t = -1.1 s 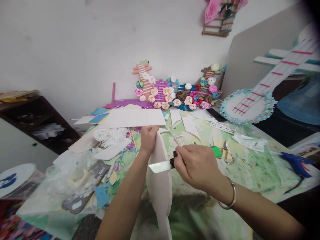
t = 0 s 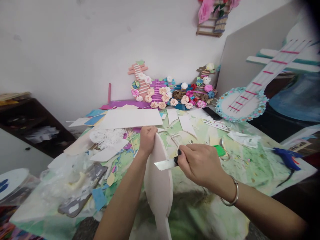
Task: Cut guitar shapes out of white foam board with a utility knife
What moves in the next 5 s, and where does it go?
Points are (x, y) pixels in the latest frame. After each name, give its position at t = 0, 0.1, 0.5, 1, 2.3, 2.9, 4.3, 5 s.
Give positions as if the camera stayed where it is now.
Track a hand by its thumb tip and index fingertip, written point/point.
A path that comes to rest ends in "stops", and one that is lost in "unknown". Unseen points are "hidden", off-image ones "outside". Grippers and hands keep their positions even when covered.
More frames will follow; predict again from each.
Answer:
white foam board guitar cutout: (158, 180) (158, 180) (160, 181) (160, 180) (160, 180) (161, 180) (160, 174) (167, 186)
green and black utility knife: (184, 159) (185, 158) (183, 161) (184, 158) (184, 153) (182, 148) (181, 141) (188, 161)
left hand: (156, 130)/(152, 137) (156, 130)/(152, 138) (157, 129)/(153, 138) (157, 130)/(153, 138) (157, 130)/(152, 138) (159, 131)/(155, 139) (151, 124)/(151, 136) (158, 132)/(155, 141)
right hand: (181, 152)/(187, 160) (183, 151)/(189, 159) (179, 153)/(185, 161) (181, 151)/(186, 159) (183, 147)/(186, 155) (179, 141)/(184, 151) (179, 135)/(185, 145) (188, 155)/(193, 165)

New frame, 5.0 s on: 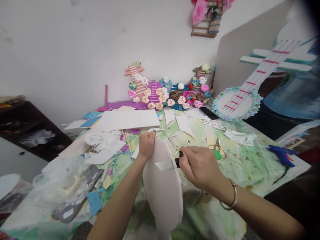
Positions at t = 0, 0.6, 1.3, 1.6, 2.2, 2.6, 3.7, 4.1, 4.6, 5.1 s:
white foam board guitar cutout: (162, 187) (162, 188) (162, 189) (162, 189) (164, 185) (166, 187) (167, 189) stops
green and black utility knife: (183, 161) (184, 158) (181, 159) (184, 156) (181, 155) (183, 156) (185, 155) (187, 153) (185, 154) (187, 151)
long thin white foam strip: hidden hidden (180, 180) (182, 177) (182, 175) (183, 178) (187, 181) (189, 182) stops
left hand: (154, 132)/(151, 142) (153, 133)/(148, 141) (154, 134)/(148, 143) (154, 133)/(149, 143) (156, 130)/(158, 139) (160, 131)/(154, 140) (161, 132)/(155, 140) stops
right hand: (182, 155)/(187, 164) (183, 151)/(189, 161) (180, 152)/(186, 162) (182, 149)/(189, 160) (180, 149)/(187, 159) (181, 149)/(189, 159) (182, 148)/(191, 159) (184, 146)/(194, 159) (183, 146)/(193, 159) (184, 143)/(194, 156)

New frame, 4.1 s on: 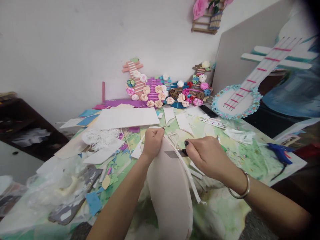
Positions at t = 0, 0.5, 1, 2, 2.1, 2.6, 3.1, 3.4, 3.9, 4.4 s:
white foam board guitar cutout: (170, 191) (171, 191) (171, 191) (174, 193) (174, 194) (175, 194) (176, 187) (180, 195) (180, 199) (179, 198)
green and black utility knife: (189, 152) (188, 153) (189, 150) (189, 151) (189, 151) (190, 148) (194, 148) (196, 160) (195, 164) (195, 159)
long thin white foam strip: (191, 181) (191, 182) (193, 182) (197, 185) (199, 186) (201, 185) (200, 198) (210, 205) (212, 207) (211, 205)
left hand: (163, 130)/(156, 140) (163, 129)/(158, 139) (164, 130)/(157, 140) (167, 129)/(160, 140) (167, 129)/(160, 140) (167, 128)/(160, 141) (162, 121)/(163, 134) (160, 130)/(156, 142) (162, 138)/(158, 147) (163, 138)/(157, 146)
right hand: (187, 145)/(197, 158) (185, 146)/(196, 158) (186, 142)/(197, 155) (187, 143)/(198, 155) (187, 142)/(198, 155) (189, 141)/(202, 152) (192, 141)/(202, 152) (194, 152)/(205, 163) (192, 155)/(202, 167) (192, 152)/(203, 164)

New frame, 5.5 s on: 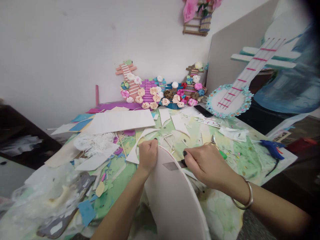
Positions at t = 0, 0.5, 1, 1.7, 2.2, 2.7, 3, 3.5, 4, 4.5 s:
white foam board guitar cutout: (175, 201) (176, 203) (176, 202) (176, 203) (172, 205) (173, 206) (163, 206) (173, 201) (175, 200) (170, 199)
green and black utility knife: (187, 163) (188, 165) (189, 161) (189, 163) (186, 168) (186, 163) (187, 159) (195, 150) (194, 156) (199, 159)
long thin white foam strip: (202, 211) (208, 211) (210, 206) (207, 214) (197, 211) (203, 212) (204, 212) (204, 213) (211, 202) (205, 192)
left hand: (156, 140)/(150, 151) (157, 142)/(151, 151) (156, 142)/(150, 151) (160, 137)/(162, 153) (161, 138)/(159, 156) (159, 138)/(158, 156) (158, 138)/(157, 160) (156, 137)/(158, 153) (156, 138)/(153, 152) (151, 136)/(148, 150)
right hand: (185, 155)/(196, 166) (185, 156)/(196, 167) (187, 153)/(196, 165) (186, 156)/(197, 167) (183, 158)/(194, 170) (183, 156)/(194, 166) (184, 153)/(194, 163) (188, 147)/(197, 159) (183, 164)/(183, 167) (187, 169)/(181, 168)

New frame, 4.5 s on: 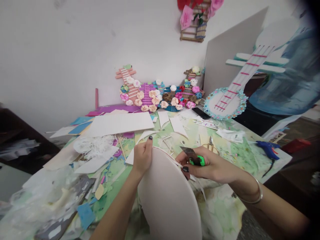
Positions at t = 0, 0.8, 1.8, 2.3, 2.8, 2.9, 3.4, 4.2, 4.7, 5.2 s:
white foam board guitar cutout: (169, 199) (169, 198) (178, 206) (164, 199) (154, 193) (157, 194) (172, 208) (181, 216) stops
green and black utility knife: (196, 159) (190, 158) (189, 161) (184, 145) (179, 151) (181, 146) (194, 170) (195, 173) (192, 175) (195, 174)
long thin white foam strip: (201, 189) (190, 174) (193, 172) (175, 163) (180, 164) (179, 159) (180, 157) stops
left hand: (150, 138)/(147, 152) (152, 138)/(148, 152) (159, 143)/(155, 157) unknown
right hand: (184, 168)/(178, 168) (183, 160)/(179, 159) (188, 162)/(178, 162) (178, 145)/(180, 150) (179, 154)/(180, 156) (179, 149)/(181, 152) (188, 172)/(198, 175) (191, 164)/(201, 175) (190, 166)/(199, 177) (192, 164)/(203, 176)

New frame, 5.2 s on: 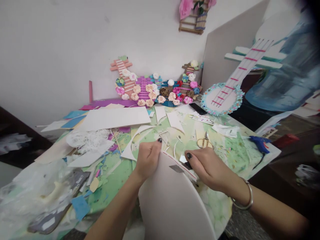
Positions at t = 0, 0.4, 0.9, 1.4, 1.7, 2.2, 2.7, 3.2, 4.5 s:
white foam board guitar cutout: (173, 205) (171, 208) (171, 212) (170, 212) (168, 213) (170, 208) stops
green and black utility knife: (189, 165) (186, 169) (186, 173) (184, 173) (184, 171) (186, 169) (188, 170) (189, 176) (184, 171)
left hand: (159, 141)/(151, 155) (167, 141)/(164, 159) (167, 143)/(165, 161) (166, 144)/(164, 163) (166, 145)/(164, 164) (160, 143)/(157, 160) (159, 144)/(155, 160) (158, 144)/(155, 160) (162, 146)/(157, 162)
right hand: (186, 156)/(197, 167) (185, 161)/(193, 171) (184, 165)/(192, 176) (181, 165)/(189, 175) (183, 163)/(191, 175) (185, 163)/(194, 174) (186, 163)/(195, 174) (188, 169)/(196, 180) (181, 163)/(190, 174)

